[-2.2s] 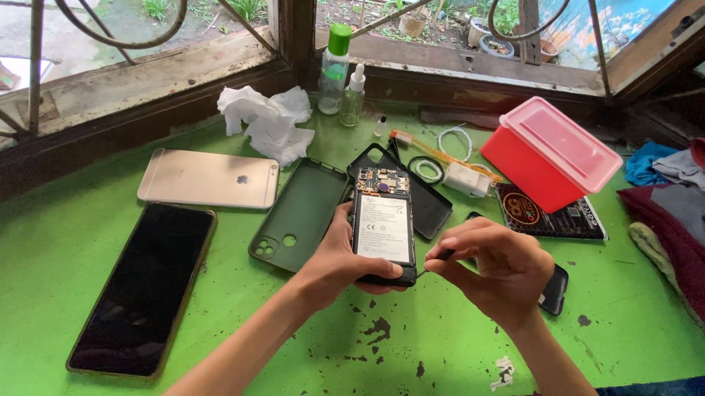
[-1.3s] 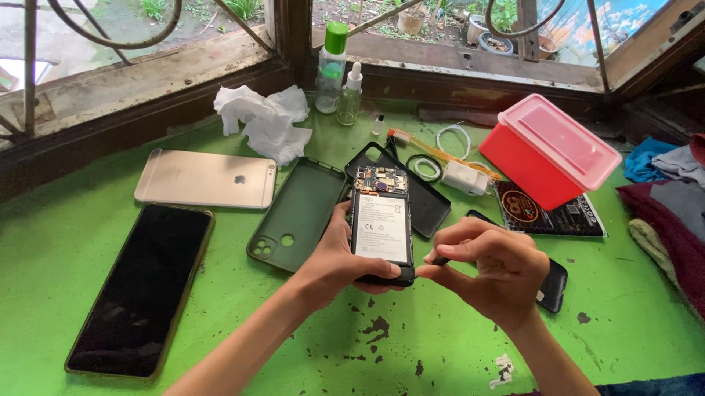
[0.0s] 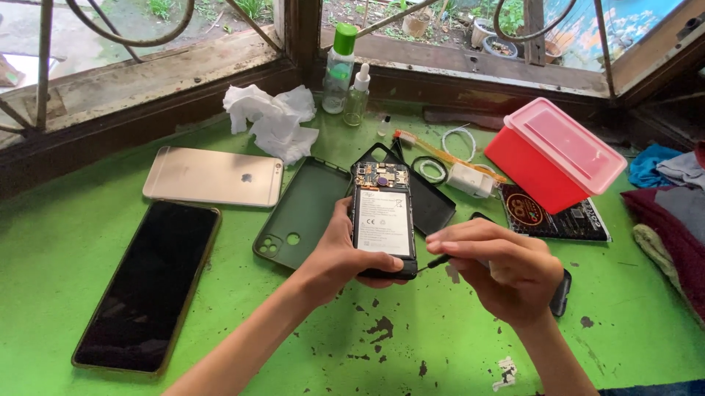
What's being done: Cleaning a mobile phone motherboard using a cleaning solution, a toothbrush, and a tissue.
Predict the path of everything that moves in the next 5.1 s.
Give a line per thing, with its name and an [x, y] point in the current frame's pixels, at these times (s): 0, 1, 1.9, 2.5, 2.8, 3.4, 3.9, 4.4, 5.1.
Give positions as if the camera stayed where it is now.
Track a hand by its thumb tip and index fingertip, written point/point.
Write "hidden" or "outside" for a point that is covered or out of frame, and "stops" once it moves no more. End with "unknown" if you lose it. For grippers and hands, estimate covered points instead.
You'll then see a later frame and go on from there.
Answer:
right hand: [454, 261]/[446, 251] [426, 272]/[453, 258] [450, 266]/[473, 251] [446, 271]/[468, 256] [445, 269]/[465, 253] [435, 265]/[442, 253] [420, 269]/[441, 257] [420, 274]/[452, 256] [435, 264]/[447, 250]

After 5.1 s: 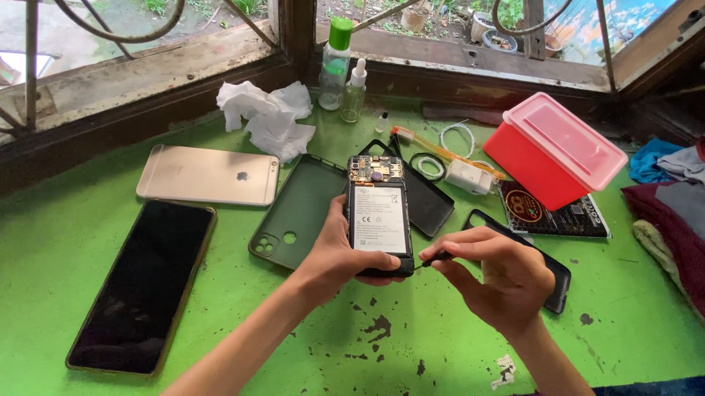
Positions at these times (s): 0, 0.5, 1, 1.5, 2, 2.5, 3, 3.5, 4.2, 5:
opened smartphone with exposed battery and motherboard: [379, 216] [381, 218] [381, 218] [374, 211] [375, 211] [377, 213] [375, 211] [379, 215] [379, 214] [367, 201]
small black screwdriver: [436, 257] [442, 258] [444, 261] [433, 250] [433, 258] [441, 259] [438, 257] [438, 262] [464, 257] [425, 236]
left hand: [396, 261]/[366, 202] [399, 264]/[369, 203] [400, 264]/[369, 204] [394, 255]/[362, 197] [394, 258]/[362, 198] [395, 259]/[365, 201] [396, 257]/[363, 195] [399, 262]/[366, 200] [397, 259]/[368, 199] [395, 249]/[356, 187]
right hand: [436, 265]/[447, 252] [430, 266]/[451, 233] [423, 269]/[448, 256] [439, 256]/[437, 236] [425, 262]/[440, 251] [423, 267]/[454, 252] [449, 256]/[451, 254] [435, 260]/[447, 252] [482, 255]/[496, 245] [401, 242]/[402, 221]

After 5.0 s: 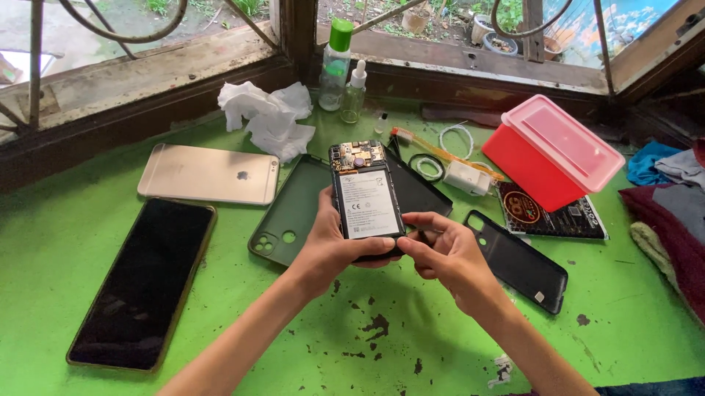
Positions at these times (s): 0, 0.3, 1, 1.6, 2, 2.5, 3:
small black screwdriver: [424, 235] hidden hidden hidden hidden [458, 210] [428, 259]
left hand: [394, 248]/[355, 187] [395, 249]/[358, 189] [377, 246]/[366, 187] [381, 254]/[364, 188] [386, 251]/[359, 187] [386, 244]/[359, 190] [390, 245]/[360, 202]
right hand: [400, 242]/[401, 220] [402, 243]/[404, 233] [412, 242]/[413, 231] [419, 242]/[419, 228] [420, 234]/[413, 222] [450, 223]/[446, 190] [425, 265]/[436, 250]

